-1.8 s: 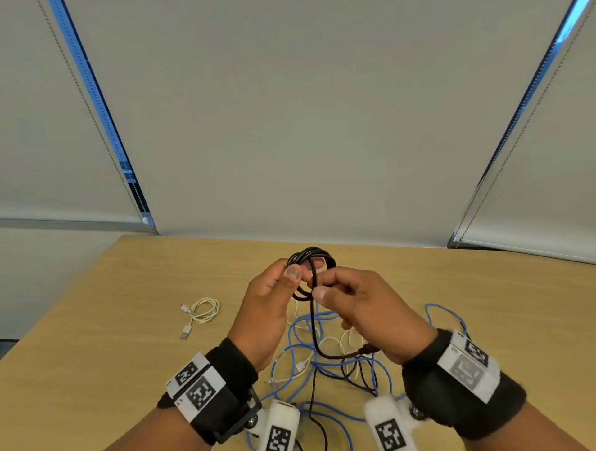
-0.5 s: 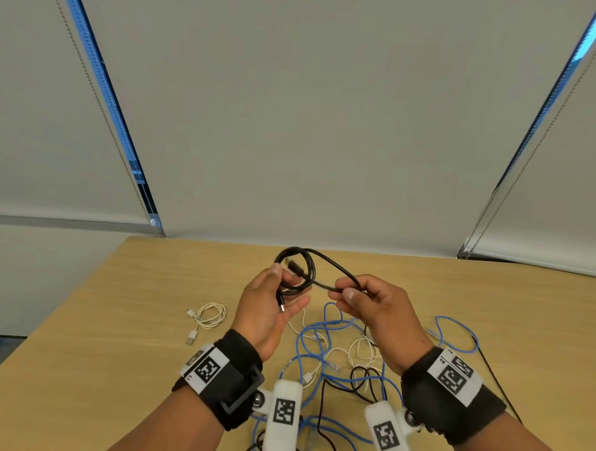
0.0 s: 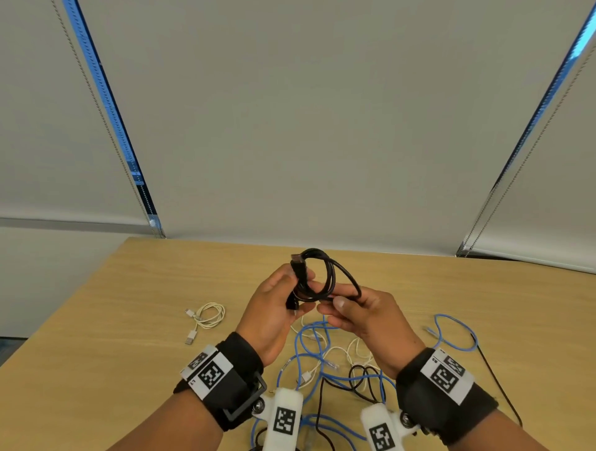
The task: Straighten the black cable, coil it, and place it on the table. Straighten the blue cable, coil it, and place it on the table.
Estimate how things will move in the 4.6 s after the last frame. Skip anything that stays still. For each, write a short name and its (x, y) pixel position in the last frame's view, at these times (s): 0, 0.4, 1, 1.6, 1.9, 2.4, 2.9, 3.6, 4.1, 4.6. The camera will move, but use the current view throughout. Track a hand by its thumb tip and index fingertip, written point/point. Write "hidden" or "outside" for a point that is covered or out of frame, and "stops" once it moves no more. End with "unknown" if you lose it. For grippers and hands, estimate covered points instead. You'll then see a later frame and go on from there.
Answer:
thick black USB cable: (318, 276) (348, 319) (327, 337) (313, 347) (307, 361) (315, 355) (327, 349) (237, 324) (218, 335) (211, 346)
blue network cable: (326, 353) (326, 353) (326, 353) (326, 353) (326, 353) (326, 353) (326, 353) (326, 353) (326, 353) (349, 390)
left hand: (293, 272)/(312, 277) (306, 283)/(320, 296) (305, 296)/(315, 313) (308, 306)/(321, 290) (308, 320)/(324, 301) (312, 300)/(325, 288) (306, 293)/(318, 271) (220, 304)/(226, 301) (209, 316)/(194, 304) (291, 373)/(286, 372)
right hand: (336, 302)/(324, 286) (319, 300)/(318, 279) (341, 270)/(350, 268) (327, 303)/(331, 303) (331, 271)/(328, 278) (338, 291)/(335, 296) (320, 315)/(314, 301) (346, 371)/(334, 361) (341, 386)/(335, 387) (343, 382)/(339, 391)

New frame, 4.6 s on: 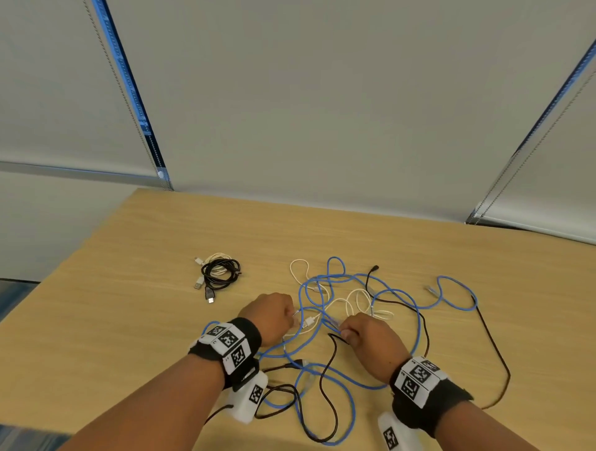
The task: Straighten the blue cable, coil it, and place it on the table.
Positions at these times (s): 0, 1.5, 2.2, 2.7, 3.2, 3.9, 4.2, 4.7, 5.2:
blue network cable: (359, 298) (351, 228) (309, 251) (381, 232) (365, 243) (360, 220) (350, 161) (309, 233) (375, 243)
left hand: (294, 319)/(290, 317) (299, 247)/(310, 260) (264, 217)/(273, 205) (342, 263)/(348, 287) (326, 231)/(346, 230) (314, 219)/(321, 245) (292, 171)/(307, 183) (265, 201)/(274, 201) (332, 244)/(333, 270)
right hand: (344, 329)/(339, 337) (361, 244)/(361, 248) (336, 277)/(329, 283) (387, 221)/(384, 228) (332, 276)/(339, 289) (362, 223)/(362, 225) (338, 279)/(339, 276) (327, 283)/(315, 283) (395, 204)/(388, 212)

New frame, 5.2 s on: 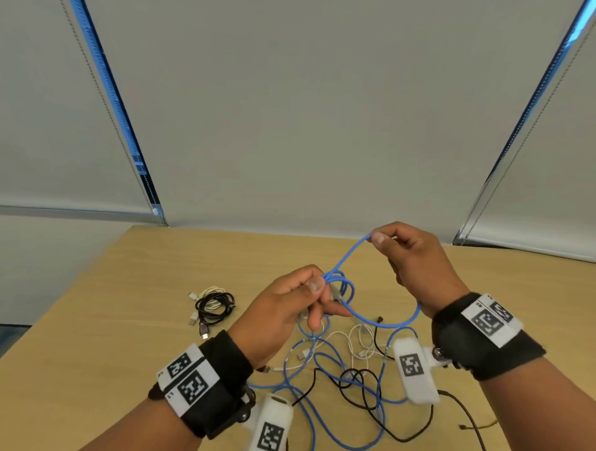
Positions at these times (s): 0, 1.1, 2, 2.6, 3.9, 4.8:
blue network cable: (345, 282) (313, 283) (317, 300) (301, 295) (322, 300) (319, 318)
left hand: (319, 276)/(321, 301) (312, 263)/(305, 279) (304, 277)/(311, 296) (289, 272)/(299, 288) (305, 276)/(319, 294) (315, 281)/(326, 311)
right hand: (377, 234)/(370, 242) (320, 323)/(317, 324) (328, 293)/(325, 285) (348, 300)/(343, 304) (318, 312)/(313, 323) (333, 267)/(339, 268)

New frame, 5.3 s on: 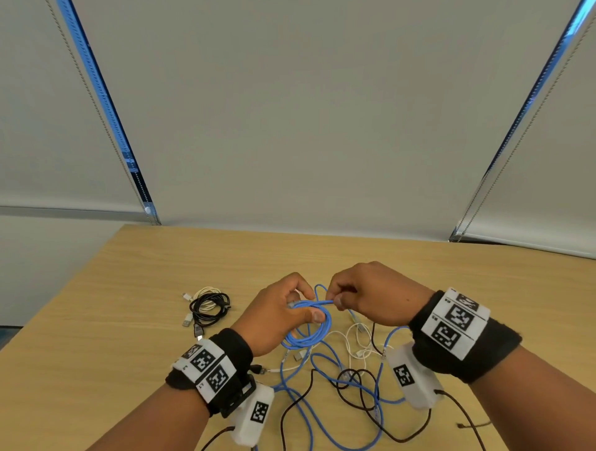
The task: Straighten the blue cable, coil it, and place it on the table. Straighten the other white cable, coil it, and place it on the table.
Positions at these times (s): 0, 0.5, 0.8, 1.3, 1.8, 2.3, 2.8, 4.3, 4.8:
blue network cable: (307, 325) (317, 321) (318, 313) (306, 331) (298, 364) (305, 351) (307, 333) (221, 306) (221, 306)
thin white cable: (300, 355) (300, 355) (300, 355) (300, 355) (300, 355) (300, 355) (300, 355) (311, 335) (298, 255)
left hand: (324, 312)/(314, 303) (322, 302)/(315, 301) (315, 292)/(316, 296) (302, 301)/(303, 320) (289, 335)/(296, 349) (302, 338)/(306, 330) (303, 339)/(302, 335) (285, 316)/(284, 316) (294, 268)/(290, 238)
right hand: (337, 296)/(327, 300) (319, 297)/(312, 301) (328, 282)/(310, 295) (318, 317)/(314, 300) (304, 354)/(304, 340) (322, 323)/(319, 324) (322, 317)/(317, 318) (338, 386)/(332, 364) (334, 307)/(331, 306)

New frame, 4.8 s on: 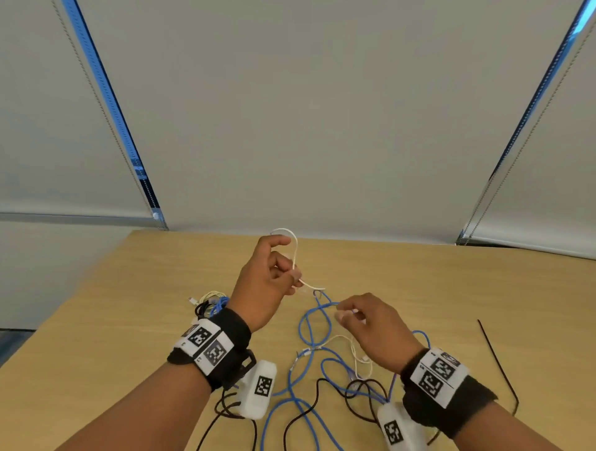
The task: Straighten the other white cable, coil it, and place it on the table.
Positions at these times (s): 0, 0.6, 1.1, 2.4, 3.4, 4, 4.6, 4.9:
thin white cable: (295, 260) (306, 306) (287, 316) (309, 286) (291, 268) (316, 283) (324, 303) (303, 286)
left hand: (297, 272)/(292, 242) (311, 284)/(311, 292) (265, 330)/(278, 320) (290, 267)/(299, 286) (276, 243)/(287, 242) (312, 282)/(320, 288) (315, 289)/(330, 287) (299, 279)/(308, 277)
right hand: (337, 312)/(334, 310) (326, 273)/(324, 285) (311, 360)/(307, 343) (324, 302)/(326, 312) (309, 308)/(296, 310) (331, 275)/(321, 284) (323, 300)/(318, 301) (322, 291)/(316, 296)

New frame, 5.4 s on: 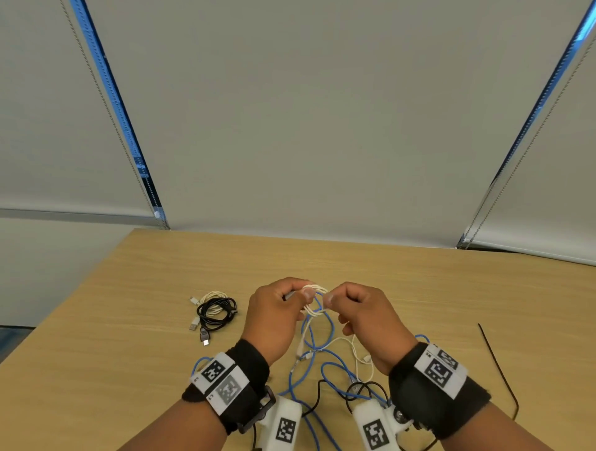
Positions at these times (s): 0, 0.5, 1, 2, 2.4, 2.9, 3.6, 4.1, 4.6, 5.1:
thin white cable: (314, 301) (308, 301) (307, 295) (317, 319) (321, 333) (317, 318) (316, 322) (299, 334) (240, 323) (241, 322)
long thin black cable: (319, 385) (319, 385) (319, 385) (319, 385) (319, 385) (319, 385) (319, 385) (319, 385) (319, 385) (296, 408)
left hand: (307, 289)/(317, 286) (296, 295)/(306, 301) (294, 285)/(302, 280) (308, 304)/(316, 315) (322, 321)/(334, 332) (315, 306)/(317, 305) (312, 307)/(316, 310) (295, 324)/(299, 326) (244, 326)/(239, 320) (260, 349)/(259, 355)
right hand: (325, 295)/(327, 310) (326, 312)/(325, 314) (329, 301)/(330, 293) (323, 296)/(326, 298) (330, 296)/(324, 289) (324, 318)/(324, 315) (324, 316)/(319, 310) (309, 323)/(307, 326) (306, 383)/(294, 373) (326, 385)/(329, 388)

